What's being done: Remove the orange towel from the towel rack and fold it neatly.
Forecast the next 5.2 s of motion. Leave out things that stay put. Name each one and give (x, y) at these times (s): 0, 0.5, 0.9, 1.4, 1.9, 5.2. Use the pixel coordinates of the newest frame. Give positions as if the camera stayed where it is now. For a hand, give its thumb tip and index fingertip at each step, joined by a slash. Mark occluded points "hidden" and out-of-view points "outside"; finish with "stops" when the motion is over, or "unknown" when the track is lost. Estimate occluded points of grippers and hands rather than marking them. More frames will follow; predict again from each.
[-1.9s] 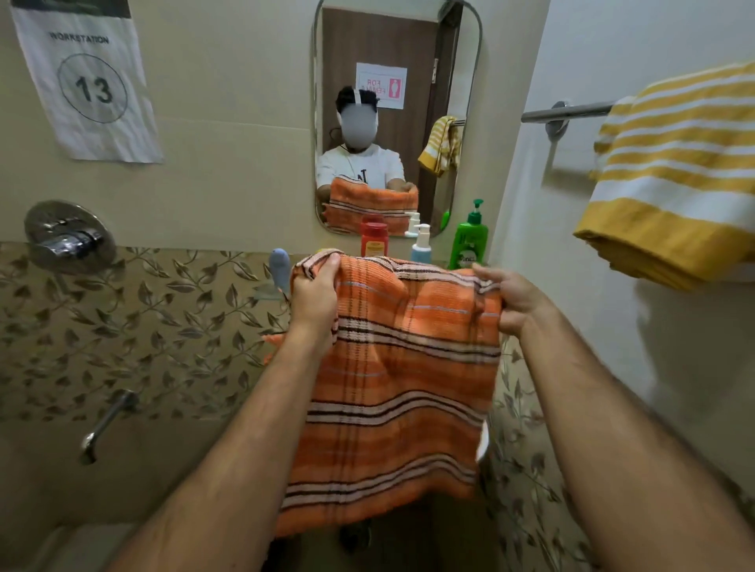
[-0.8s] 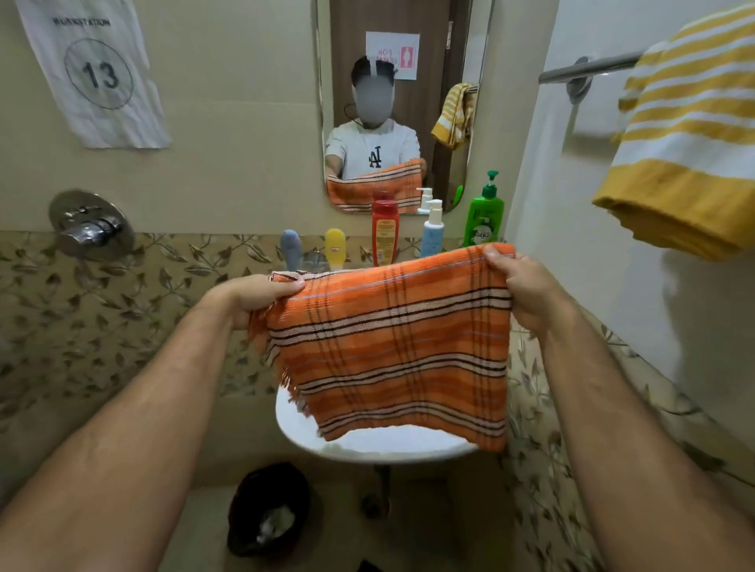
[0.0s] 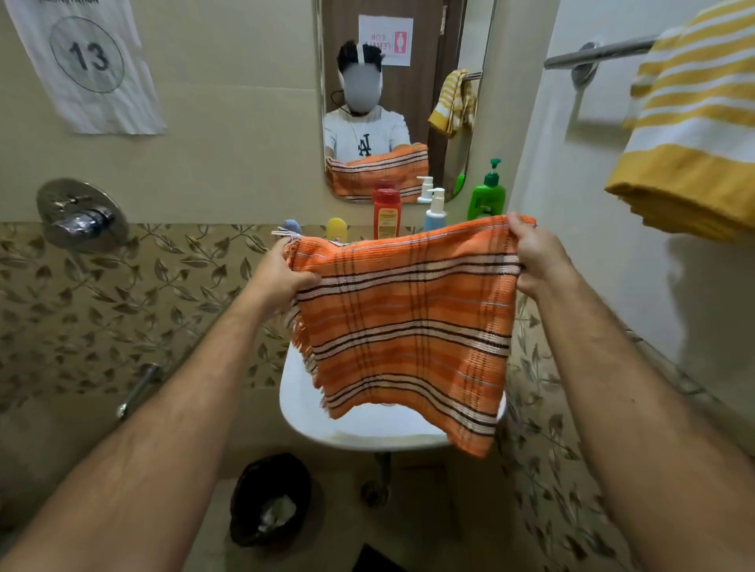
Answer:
orange plaid towel: (407, 324) (393, 330) (390, 322) (398, 310) (411, 312) (420, 259)
left hand: (320, 280)/(312, 248) (318, 249)/(303, 222) (317, 246)/(308, 228) (307, 240)/(305, 226) (309, 233)/(303, 234) (297, 270)/(364, 270)
right hand: (508, 214)/(488, 232) (502, 247)/(504, 268) (500, 270)/(497, 260) (508, 242)/(514, 233) (517, 225)/(531, 216) (475, 162)/(457, 157)

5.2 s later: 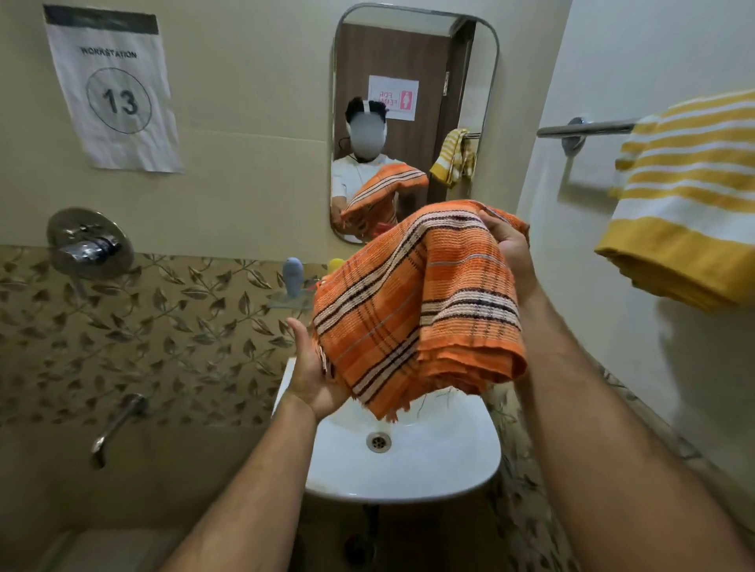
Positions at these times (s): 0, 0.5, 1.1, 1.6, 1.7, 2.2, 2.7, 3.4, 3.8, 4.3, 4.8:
orange plaid towel: (419, 307) (407, 350) (400, 341) (381, 345) (370, 343) (358, 318) (339, 317) (387, 317) (382, 320) (402, 313) (421, 322)
left hand: (298, 312)/(363, 313) (330, 289)/(329, 278) (343, 275)/(343, 274) (320, 278)/(317, 281) (309, 276)/(304, 279) (280, 293)/(267, 283) (233, 266)/(233, 268) (319, 332)/(305, 337) (382, 275)/(386, 261) (394, 254)/(398, 246) (389, 245)/(428, 266)
right hand: (474, 219)/(456, 214) (480, 293)/(467, 299) (487, 313)/(511, 297) (461, 320)/(475, 296) (461, 331)/(469, 295) (467, 264)/(463, 250) (443, 244)/(438, 246) (439, 216)/(444, 206) (444, 239)/(453, 220) (463, 208)/(454, 213) (460, 244)/(453, 245)

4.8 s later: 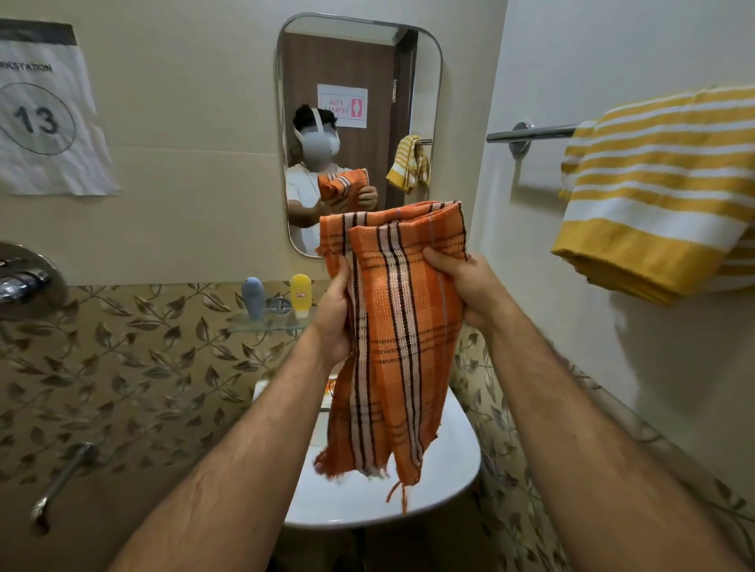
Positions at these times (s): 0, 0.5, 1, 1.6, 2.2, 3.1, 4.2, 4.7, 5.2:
orange plaid towel: (392, 336) (394, 370) (391, 383) (395, 393) (404, 387) (451, 298) (521, 141) (524, 156) (510, 187)
left hand: (352, 260)/(393, 279) (384, 279)/(388, 287) (382, 293)/(401, 302) (384, 302)/(394, 318) (390, 304)/(403, 307) (435, 254)/(434, 247) (513, 84)/(513, 77) (542, 101)/(525, 70) (531, 107)/(547, 120)
right hand: (423, 254)/(417, 255) (420, 284)/(456, 273) (415, 284)/(414, 302) (406, 273)/(398, 290) (425, 258)/(422, 264) (478, 227)/(479, 238) (553, 72)/(593, 27) (558, 77)/(552, 78) (498, 130)/(543, 124)

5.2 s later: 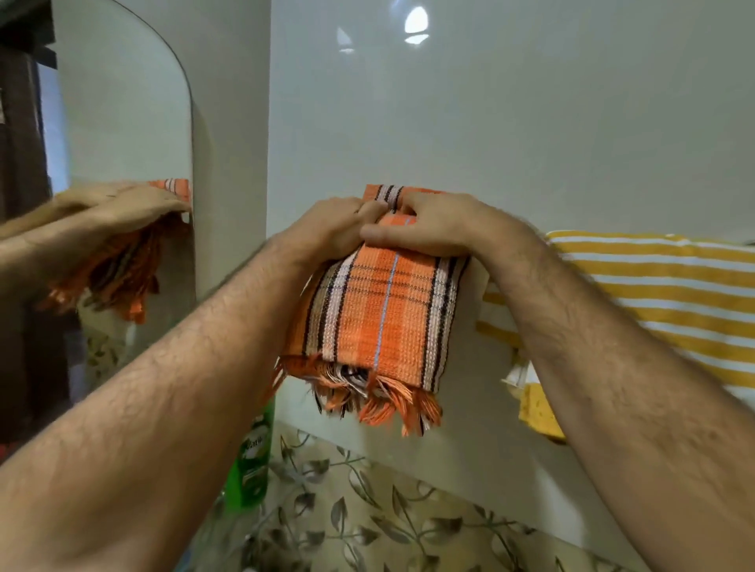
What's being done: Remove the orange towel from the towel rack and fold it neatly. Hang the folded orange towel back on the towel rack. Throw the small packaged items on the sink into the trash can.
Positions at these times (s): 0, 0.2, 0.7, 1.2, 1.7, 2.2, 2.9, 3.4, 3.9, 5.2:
orange plaid towel: (375, 307) (382, 309) (379, 306) (384, 309) (392, 306) (397, 295) (400, 299) (400, 299) hidden hidden
left hand: (383, 200)/(384, 214) (384, 197)/(387, 211) (406, 202)/(384, 223) (377, 252)/(334, 245) (365, 254)/(369, 273) (353, 303)/(336, 293) (358, 536)/(304, 478) outside outside unknown
right hand: (362, 231)/(393, 222) (371, 268)/(394, 218) (371, 257)/(397, 269) (403, 260)/(442, 239) (406, 298)/(413, 290) (411, 336)/(430, 335) (354, 489)/(366, 462) outside outside outside

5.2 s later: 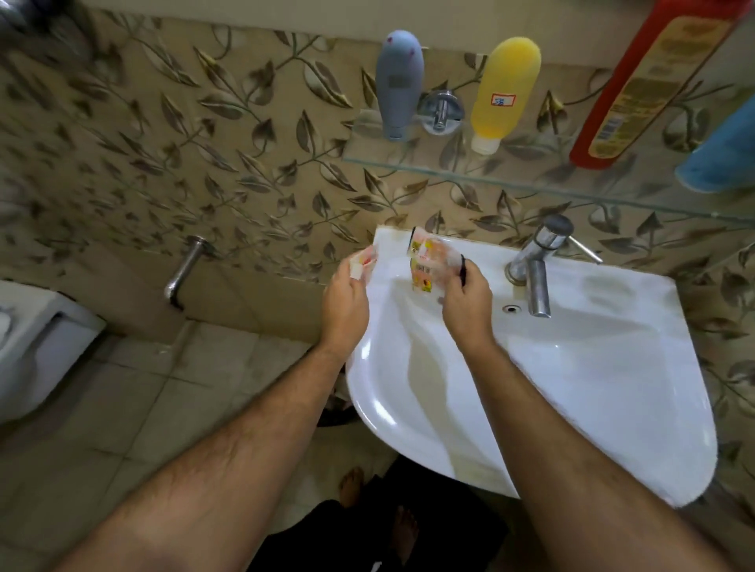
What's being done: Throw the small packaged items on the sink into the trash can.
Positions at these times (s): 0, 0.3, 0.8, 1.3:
small orange and white box: (363, 262) (293, 288) (210, 329) (261, 366)
clear printed plastic packet: (433, 262) (356, 272) (272, 327) (316, 383)
left hand: (358, 273)/(367, 257) (275, 291)/(282, 284) (192, 332)/(203, 330) (250, 369)/(253, 366)
right hand: (451, 266)/(440, 266) (377, 271)/(368, 260) (284, 325)/(283, 318) (321, 381)/(323, 377)

